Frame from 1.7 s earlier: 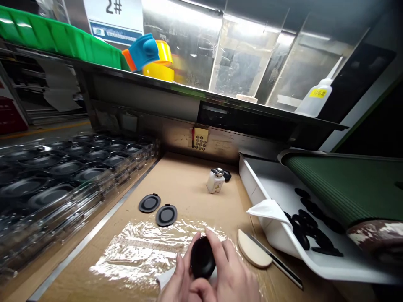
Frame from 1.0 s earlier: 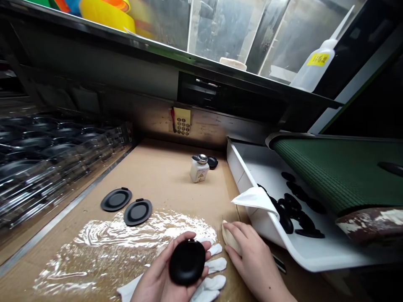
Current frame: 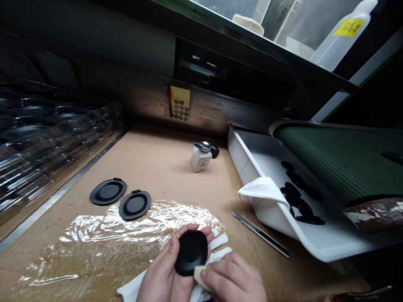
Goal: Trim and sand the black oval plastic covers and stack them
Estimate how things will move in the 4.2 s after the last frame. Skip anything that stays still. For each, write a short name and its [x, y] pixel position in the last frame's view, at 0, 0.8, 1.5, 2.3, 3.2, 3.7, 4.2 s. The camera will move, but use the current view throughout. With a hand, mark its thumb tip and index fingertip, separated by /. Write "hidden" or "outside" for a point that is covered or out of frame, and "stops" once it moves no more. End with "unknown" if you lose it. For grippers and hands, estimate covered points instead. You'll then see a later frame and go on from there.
beige half-round sanding pad: [201, 275] [187, 274] [183, 250] [206, 252] [236, 222] [253, 259] [253, 259]
metal utility knife: [261, 234] [261, 234] [261, 234] [261, 234] [247, 224] [240, 219] [199, 249]
left hand: [178, 233]/[194, 227] [179, 232]/[195, 229] [177, 231]/[196, 231] [183, 230]/[201, 228] [185, 233]/[196, 223] [181, 237]/[185, 214] [177, 234]/[185, 226]
right hand: [209, 274]/[202, 268] [196, 277]/[189, 275] [192, 259]/[183, 251] [216, 255]/[206, 252] [241, 230]/[234, 219] [251, 217]/[244, 221] [213, 256]/[203, 238]

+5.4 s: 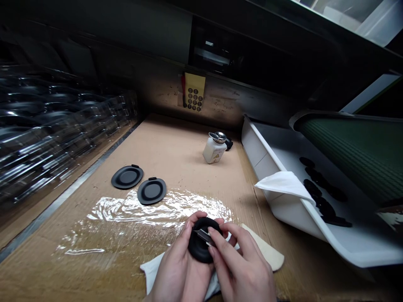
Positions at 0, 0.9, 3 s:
black oval plastic cover: [205, 240] [207, 242] [229, 192]
black oval plastic cover: [152, 190] [152, 190] [212, 267]
metal utility knife: [207, 237] [229, 228] [306, 255]
left hand: [195, 222]/[203, 215] [196, 222]/[204, 216] [202, 234]/[221, 226]
right hand: [218, 248]/[209, 231] [238, 240]/[230, 224] [229, 229]/[219, 230]

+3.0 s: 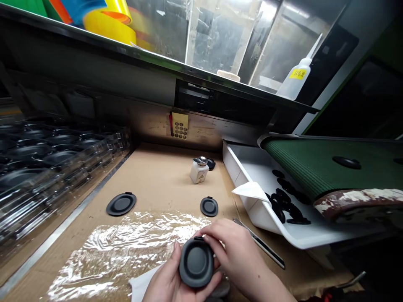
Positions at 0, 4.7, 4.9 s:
black oval plastic cover: [196, 263] [171, 284] [140, 261]
white wiping cloth: [251, 191] [179, 254] [185, 215]
left hand: [190, 243]/[205, 236] [153, 254]/[171, 240] [126, 239]/[140, 224]
right hand: [211, 235]/[203, 238] [193, 248]/[195, 260] [190, 215]/[192, 223]

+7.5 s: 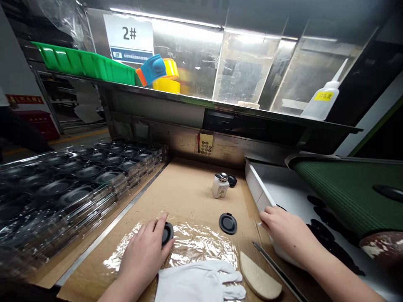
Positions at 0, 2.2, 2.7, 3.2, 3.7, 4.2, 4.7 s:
black oval plastic cover: [165, 234] [160, 204] [156, 207] stops
black oval plastic cover: [389, 193] [387, 179] [250, 264] [240, 269] [215, 259] [212, 255] [211, 257]
beige half-round sanding pad: [259, 278] [259, 278] [259, 278] [259, 278] [253, 269] [247, 256] [252, 265]
white wiping cloth: [260, 224] [282, 226] [282, 226] [282, 226] [282, 226] [282, 226] [263, 221]
left hand: [168, 235]/[167, 215] [166, 198]/[164, 193] unknown
right hand: [265, 219]/[269, 228] [383, 178]/[390, 169] [258, 295]/[255, 256] [247, 296]/[261, 255] [258, 284]/[250, 259] [250, 264]/[242, 248] [269, 220]/[269, 223]

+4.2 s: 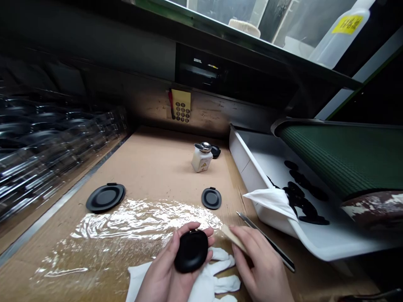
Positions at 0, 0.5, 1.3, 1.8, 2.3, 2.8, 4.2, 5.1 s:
black oval plastic cover: [191, 251] [190, 253] [187, 256] [188, 255] [190, 256] [191, 266] [187, 255] [185, 251]
white wiping cloth: [271, 200] [251, 196] [212, 231] [258, 196] [250, 198] [192, 233] [220, 179] [226, 183]
left hand: [179, 230]/[196, 225] [179, 232]/[195, 222] [176, 232]/[193, 227] [182, 236]/[193, 225] [183, 235]/[195, 225] [185, 236]/[195, 237] [177, 233]/[189, 227] [168, 232]/[183, 220]
right hand: [237, 246]/[228, 230] [259, 194]/[258, 198] [222, 232]/[215, 239] [267, 194]/[272, 201] [259, 199]/[260, 206] [196, 236]/[197, 244] [226, 189]/[221, 190] unknown

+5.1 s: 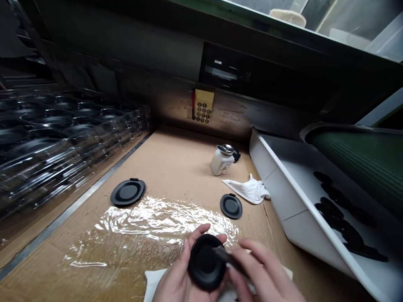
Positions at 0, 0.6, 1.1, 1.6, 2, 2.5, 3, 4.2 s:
black oval plastic cover: [207, 262] [206, 260] [207, 261] [207, 261] [207, 261] [207, 264] [217, 270] [218, 267]
beige half-round sanding pad: [286, 273] [286, 273] [286, 273] [286, 273] [286, 273] [286, 273] [269, 268] [253, 275]
metal utility knife: hidden [210, 256] [208, 256] [208, 259] [208, 259] [265, 248] [300, 263] [300, 263]
left hand: [189, 237]/[205, 226] [194, 241]/[209, 227] [194, 242]/[209, 228] [194, 240]/[210, 228] [193, 240]/[210, 228] [189, 238]/[209, 236] [207, 250]/[222, 232] [206, 239]/[224, 237]

